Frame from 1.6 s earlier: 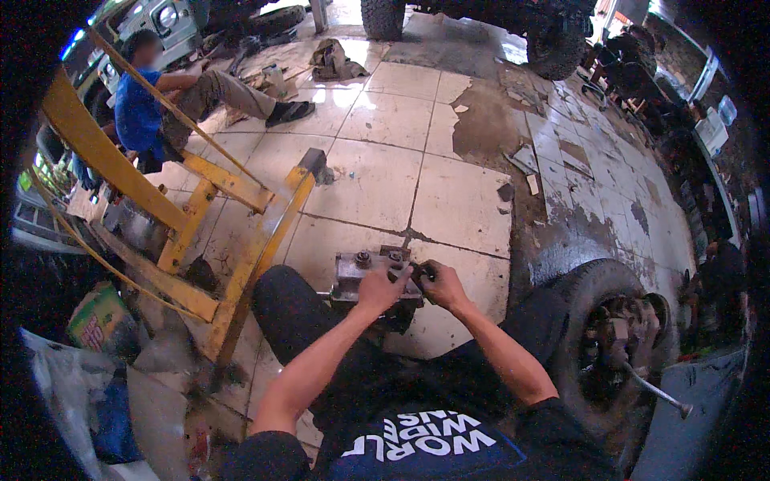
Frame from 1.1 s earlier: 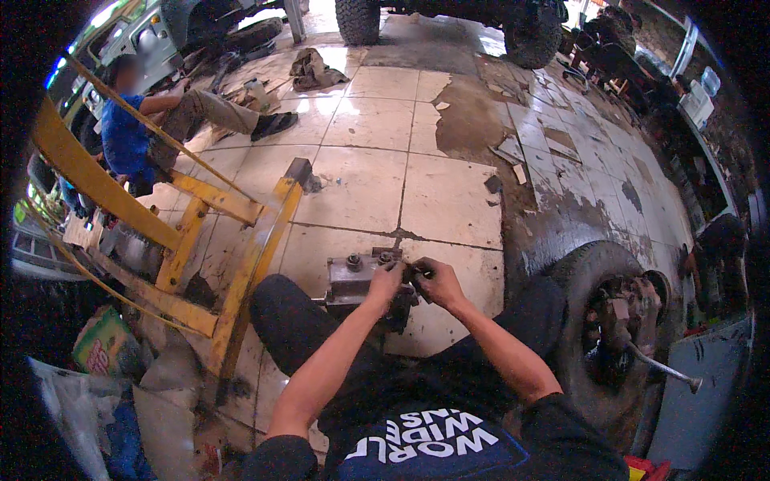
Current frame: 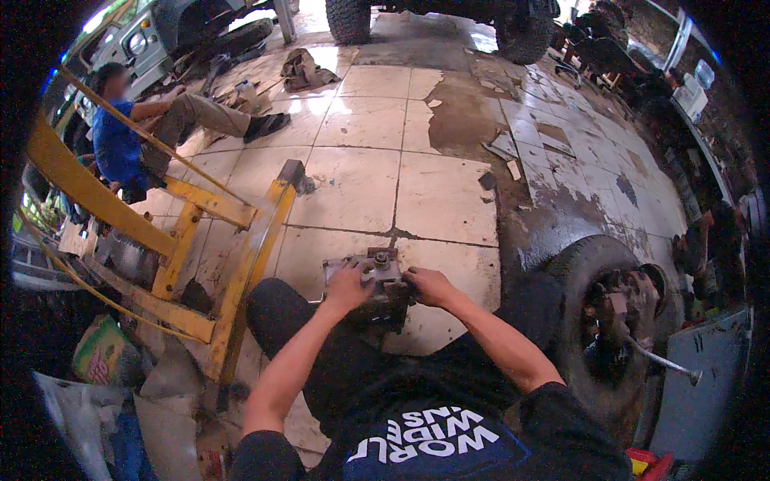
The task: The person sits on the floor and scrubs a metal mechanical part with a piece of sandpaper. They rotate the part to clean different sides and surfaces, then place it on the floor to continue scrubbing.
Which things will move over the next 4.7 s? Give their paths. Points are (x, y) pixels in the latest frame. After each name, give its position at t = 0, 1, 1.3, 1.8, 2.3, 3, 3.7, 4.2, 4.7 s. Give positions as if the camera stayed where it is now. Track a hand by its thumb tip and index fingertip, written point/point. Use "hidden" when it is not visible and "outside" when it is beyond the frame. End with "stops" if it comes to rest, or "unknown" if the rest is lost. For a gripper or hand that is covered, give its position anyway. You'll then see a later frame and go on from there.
folded piece of brown sandpaper: (403, 280) (398, 286) (393, 286) (386, 288) (390, 288) (401, 293) (400, 292) (393, 294) (393, 290)
left hand: (375, 285)/(371, 266) (366, 317)/(378, 270) stops
right hand: (411, 296)/(403, 278) (407, 299)/(398, 283) (401, 299)/(391, 283) (398, 297)/(390, 281) (395, 295)/(388, 282) (403, 299)/(396, 282) (406, 295)/(400, 282) (402, 295)/(398, 283) (405, 296)/(402, 276)

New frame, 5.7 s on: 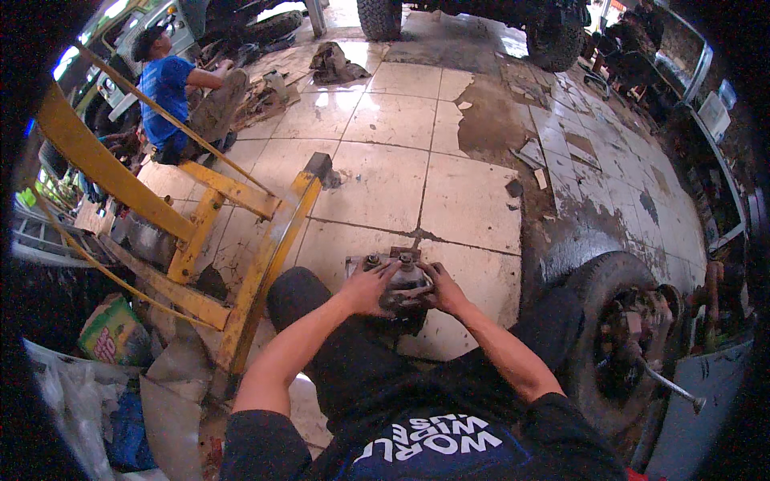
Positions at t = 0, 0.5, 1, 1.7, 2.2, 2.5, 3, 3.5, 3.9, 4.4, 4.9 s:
right hand: (422, 298)/(420, 265) (420, 296)/(418, 263) (425, 296)/(422, 265) (430, 296)/(423, 264) (426, 296)/(421, 262) (427, 295)/(424, 260) (428, 295)/(426, 263) (425, 296)/(418, 267) (421, 299)/(417, 269) (426, 300)/(420, 279) (425, 300)/(424, 286)

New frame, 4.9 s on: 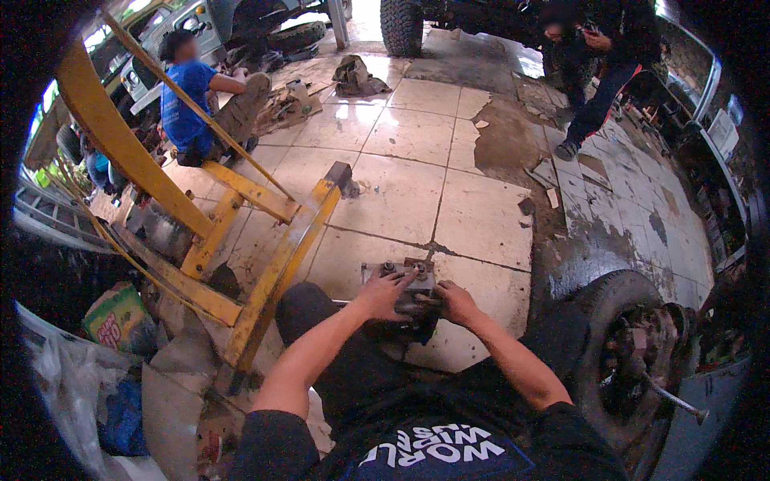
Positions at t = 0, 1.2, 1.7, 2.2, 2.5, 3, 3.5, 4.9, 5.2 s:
metal gearbox housing with shaft: (401, 293) (400, 295) (397, 297) (399, 301) (405, 301) (392, 301) (397, 297) (385, 291) (383, 291)
left hand: (409, 321)/(415, 269) (406, 315)/(412, 273) (375, 270)/(362, 259) (389, 273)/(377, 256) (398, 284)/(390, 260) (364, 281)/(356, 278) (361, 289)/(357, 287) (368, 261)/(346, 256) (371, 272)/(337, 267)
right hand: (435, 308)/(436, 294) (445, 304)/(443, 292) (435, 305)/(431, 291) (431, 301)/(429, 291) (431, 297)/(436, 289) (442, 300)/(432, 291) (438, 311)/(418, 297) (419, 310)/(410, 293) (418, 310)/(406, 287)

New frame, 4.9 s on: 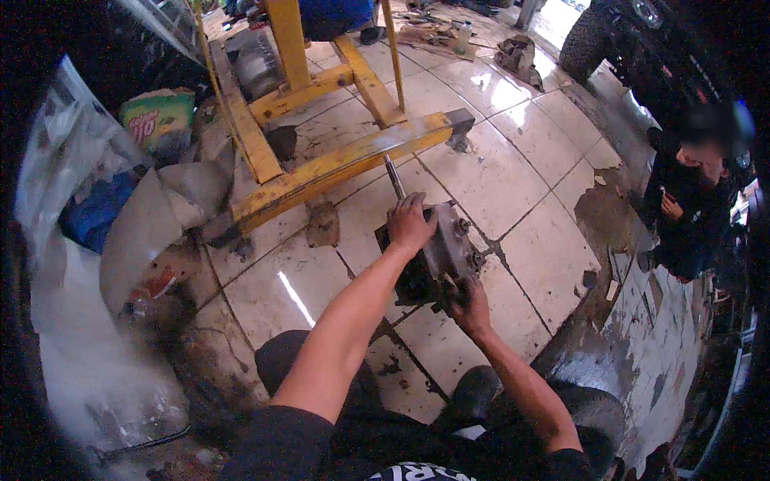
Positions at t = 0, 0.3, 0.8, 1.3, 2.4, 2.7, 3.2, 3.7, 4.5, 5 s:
left hand: (439, 213)/(421, 194) (434, 226)/(405, 197) (434, 237)/(412, 228) (437, 243)/(413, 227) (429, 235)/(415, 229) (429, 231)/(413, 208) (430, 237)/(409, 205) (430, 241)/(420, 211) (428, 226)/(410, 208) (413, 265)/(415, 237)

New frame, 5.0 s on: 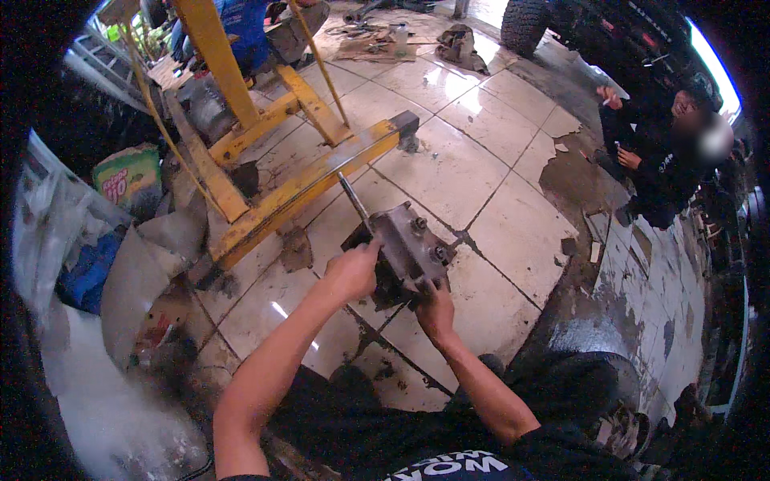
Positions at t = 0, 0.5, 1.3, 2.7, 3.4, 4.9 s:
folded piece of brown sandpaper: (421, 289) (426, 288) (428, 284) (456, 291) (453, 282) (423, 288)
left hand: (377, 271)/(375, 245) (378, 265)/(384, 230) (367, 266)/(373, 225) (370, 268)/(364, 233) (398, 341)/(391, 322) (358, 307)/(371, 270)
right hand: (415, 292)/(418, 277) (421, 298)/(426, 274) (427, 295)/(427, 276) (454, 291)/(457, 292) (444, 287)/(461, 266) (420, 291)/(418, 273)

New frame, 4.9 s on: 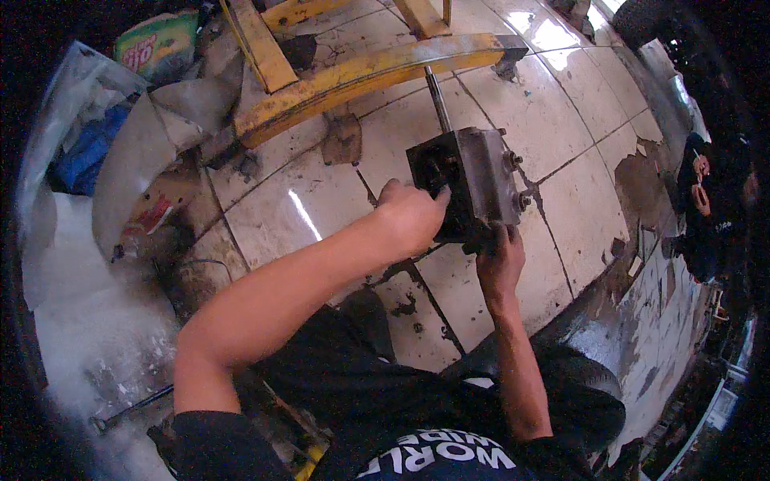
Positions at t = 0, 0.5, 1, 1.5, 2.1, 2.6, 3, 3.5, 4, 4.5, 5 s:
folded piece of brown sandpaper: (490, 233) (507, 260) (502, 248) (502, 235) (494, 239) (490, 236) (491, 232) (496, 239) (495, 235) stops
left hand: (413, 232)/(439, 192) (474, 222)/(462, 202) (498, 218)/(490, 209) (477, 208)/(486, 192) (468, 199)/(480, 196) (442, 181)/(445, 171) (434, 190)/(437, 179) (433, 202)/(436, 187) (427, 208)/(430, 193) (436, 204)/(437, 187) (436, 209)/(436, 188)
right hand: (484, 235)/(491, 214) (509, 247)/(503, 239) (497, 246)/(492, 237) (494, 241)/(501, 229) (489, 247)/(492, 229) (487, 249)/(489, 226) (490, 240)/(491, 225) (492, 252)/(492, 228) (487, 256)/(494, 228) (485, 251)/(491, 225) (486, 248)/(491, 226)

